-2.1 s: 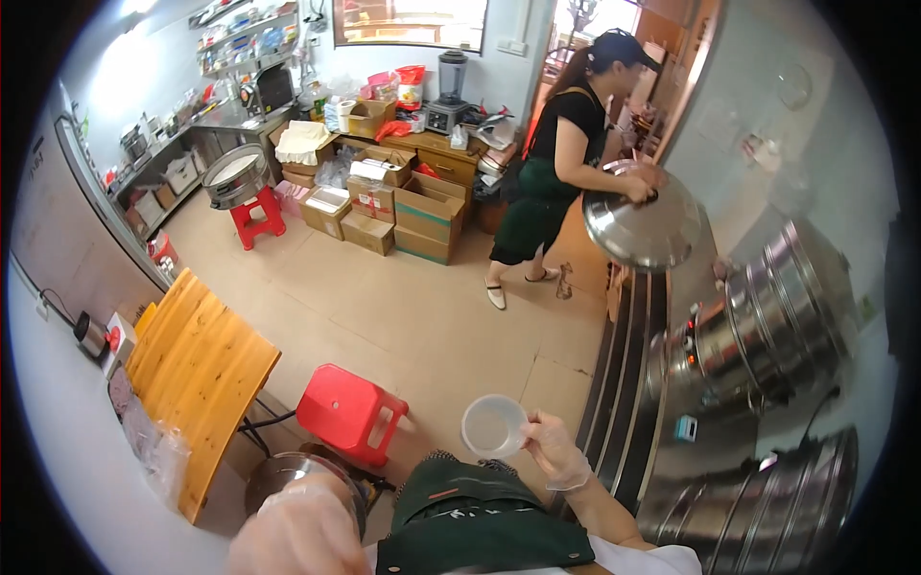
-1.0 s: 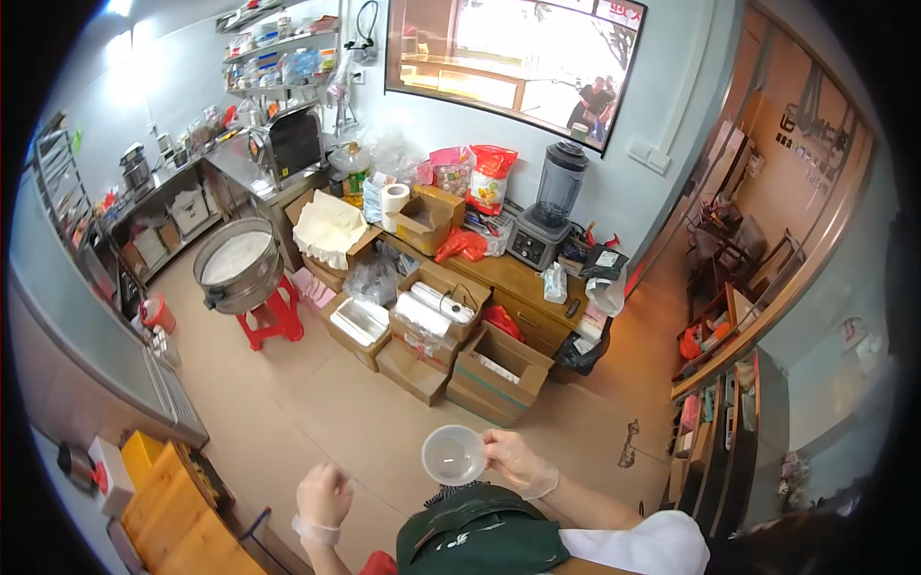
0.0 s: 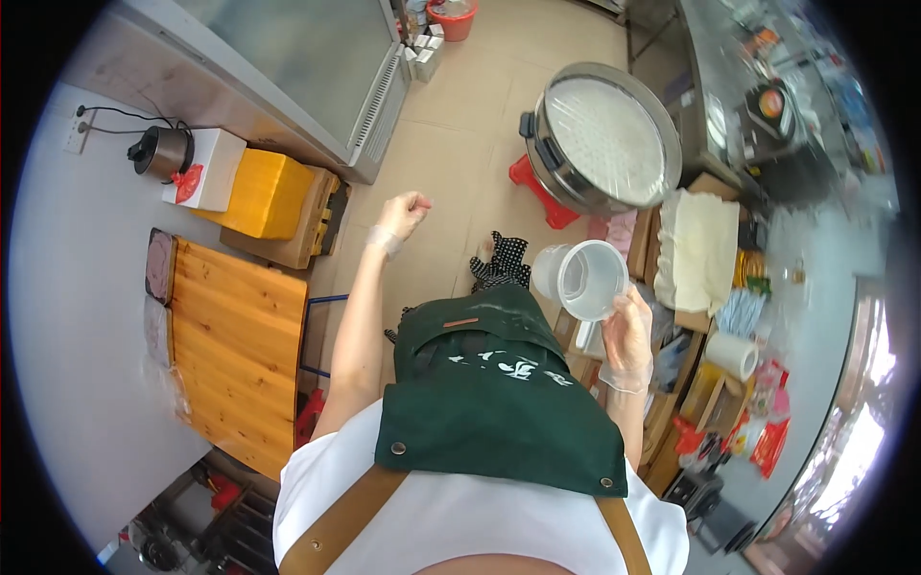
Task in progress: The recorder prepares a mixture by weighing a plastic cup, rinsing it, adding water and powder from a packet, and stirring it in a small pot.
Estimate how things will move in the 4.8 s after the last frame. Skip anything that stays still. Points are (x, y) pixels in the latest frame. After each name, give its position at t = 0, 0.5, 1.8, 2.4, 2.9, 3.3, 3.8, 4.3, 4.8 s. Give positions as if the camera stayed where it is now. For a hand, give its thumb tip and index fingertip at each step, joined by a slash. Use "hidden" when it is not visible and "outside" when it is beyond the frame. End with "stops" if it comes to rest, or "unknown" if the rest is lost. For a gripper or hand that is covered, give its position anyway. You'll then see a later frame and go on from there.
clear plastic measuring cup: (583, 279) (556, 47) outside outside outside outside stops
left hand: (425, 209)/(427, 207) (377, 168)/(376, 171) outside outside outside outside outside stops
right hand: (620, 297)/(617, 286) (593, 48)/(583, 46) outside outside outside outside stops

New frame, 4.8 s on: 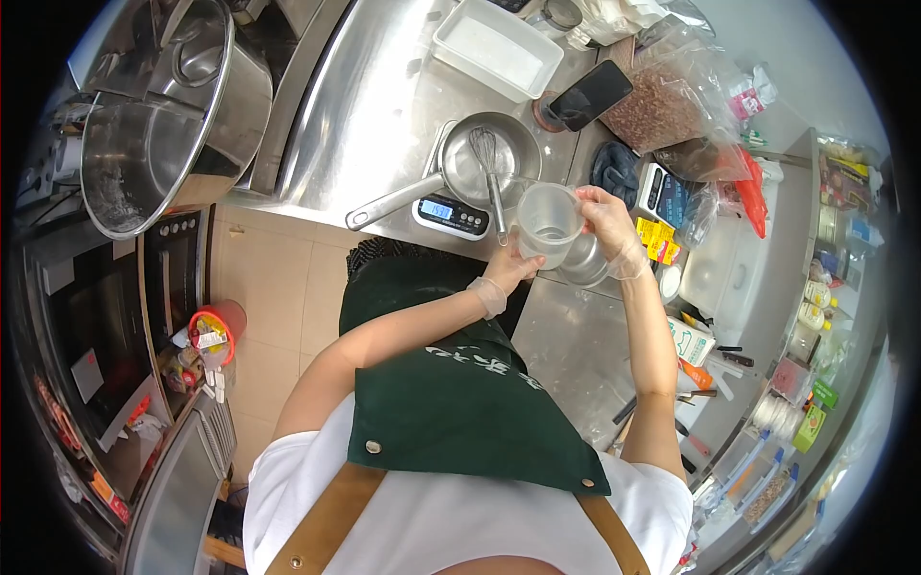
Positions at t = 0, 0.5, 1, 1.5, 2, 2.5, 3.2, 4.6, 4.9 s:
left hand: (545, 258)/(535, 234) (547, 261)/(535, 238) (548, 262)/(536, 238) (550, 261)/(537, 238) (551, 261)/(540, 245) (550, 261)/(540, 246) (551, 259)/(539, 239) (552, 264)/(543, 245) (551, 263)/(546, 253)

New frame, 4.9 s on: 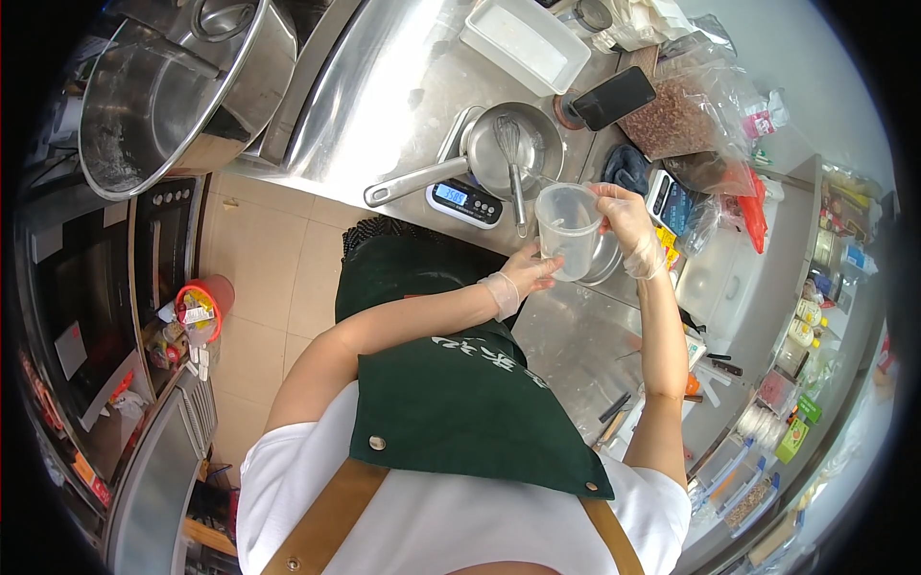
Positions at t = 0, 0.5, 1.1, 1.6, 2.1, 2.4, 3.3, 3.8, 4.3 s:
left hand: (562, 258)/(555, 248) (560, 258)/(554, 246) (561, 256)/(546, 232) (559, 257)/(554, 244) (561, 258)/(557, 249) (560, 256)/(549, 238) (560, 254)/(554, 242) (561, 257)/(558, 248) (561, 255)/(546, 237)

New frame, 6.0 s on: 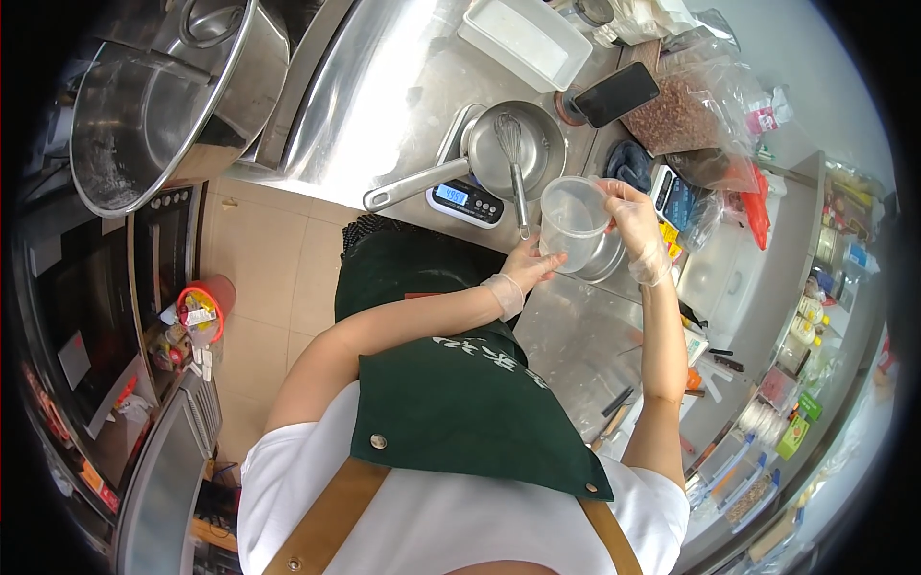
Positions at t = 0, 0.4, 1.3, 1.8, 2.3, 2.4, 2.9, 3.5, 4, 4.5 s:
clear plastic measuring cup: (573, 220) (572, 220) (566, 220) (593, 232) (623, 245) (618, 242) (611, 240) (645, 337) (642, 385) (649, 385)
shallow steel bowl: (596, 253) (596, 253) (596, 253) (596, 253) (596, 253) (596, 253) (587, 235) (624, 320) (635, 377) (643, 379)
left hand: (565, 257)/(547, 234) (564, 255)/(550, 237) (561, 253)/(554, 241) (578, 268)/(552, 229) (546, 319)/(540, 302) (524, 316)/(522, 308) (376, 235)/(383, 236) (503, 157)/(504, 161) (557, 187)/(547, 190) (588, 219)/(581, 221)
right hand: (609, 202)/(594, 190) (608, 201)/(593, 188) (599, 193)/(588, 187) (634, 229)/(622, 213) (638, 267)/(640, 254) (630, 264)/(633, 252) (580, 268)/(571, 269) (590, 339)/(584, 336) (607, 382)/(601, 379) (653, 283)/(645, 280)

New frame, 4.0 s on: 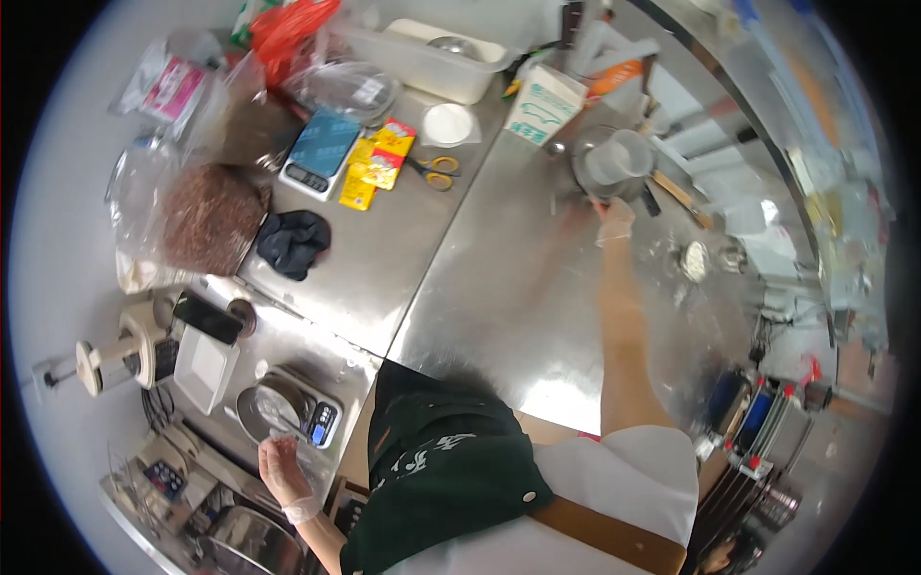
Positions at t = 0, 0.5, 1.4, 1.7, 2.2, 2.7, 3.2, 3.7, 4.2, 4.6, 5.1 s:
yellow and red powder packet: (363, 175) (363, 175) (355, 289) (337, 291) (339, 313) (348, 316) (335, 322) (319, 315) (305, 366) (310, 413) (314, 409)
strip of yellow and red packets: (389, 152) (389, 152) (361, 236) (344, 230) (350, 263) (346, 263) (358, 258) (368, 225) (356, 243) stops
left hand: (267, 446)/(276, 441) (281, 427)/(287, 423) (348, 283)/(347, 275) (327, 293)/(324, 274) (332, 310)/(334, 300) (338, 314)/(342, 309) (332, 302)/(323, 289) (305, 317)/(275, 291) (294, 406)/(284, 400) (288, 461)/(279, 455) (295, 456)/(290, 448)
right hand: (611, 196)/(606, 202) (445, 154)/(448, 158) (373, 278)/(384, 273) (342, 267)/(335, 246) (338, 306)/(345, 298) (342, 312)/(348, 304) (325, 283)/(338, 263) (283, 283)/(291, 268) (292, 414)/(286, 393) (290, 459)/(287, 447) (298, 451)/(297, 445)

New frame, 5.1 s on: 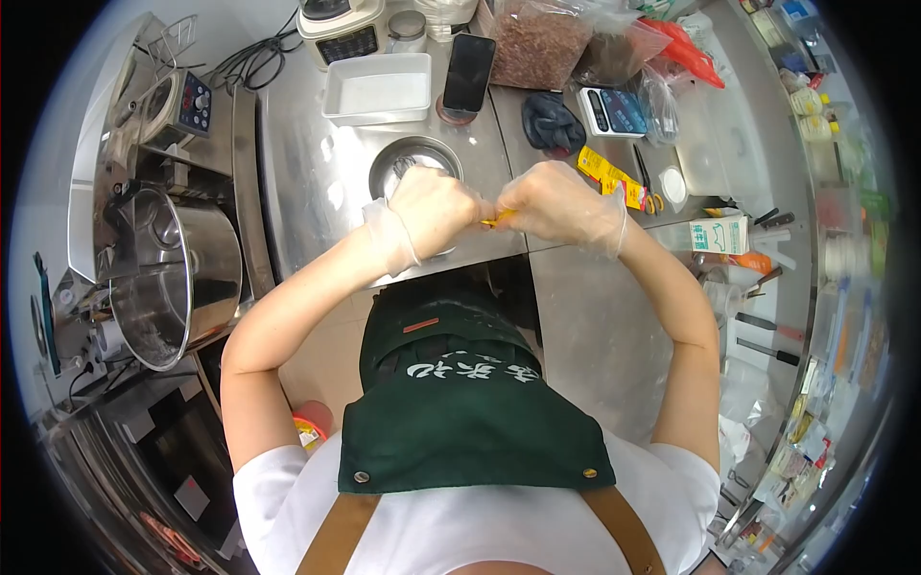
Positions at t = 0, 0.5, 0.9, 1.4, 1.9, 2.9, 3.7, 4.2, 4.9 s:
yellow and red powder packet: (497, 218) (499, 193) (508, 194) (573, 220) (569, 205) (534, 199) (407, 204) (418, 205) (418, 188)
black and yellow scissors: (648, 187) (648, 187) (648, 187) (648, 187) (648, 187) (637, 179) (488, 195) (467, 199) (459, 180)
left hand: (474, 225)/(483, 215) (486, 166)/(495, 177) (515, 199)/(507, 170) (402, 118)/(395, 104) (574, 211)/(572, 203) (536, 196)/(538, 193) (409, 202)/(411, 190) (419, 205)/(422, 193) (419, 189)/(423, 184)
right hand: (509, 224)/(508, 219) (512, 180)/(511, 173) (528, 186)/(531, 179) (581, 191)/(584, 193) (585, 194)/(588, 189) (624, 207)/(621, 189) (520, 247)/(506, 194) (503, 255)/(493, 200) (488, 225)/(484, 189)

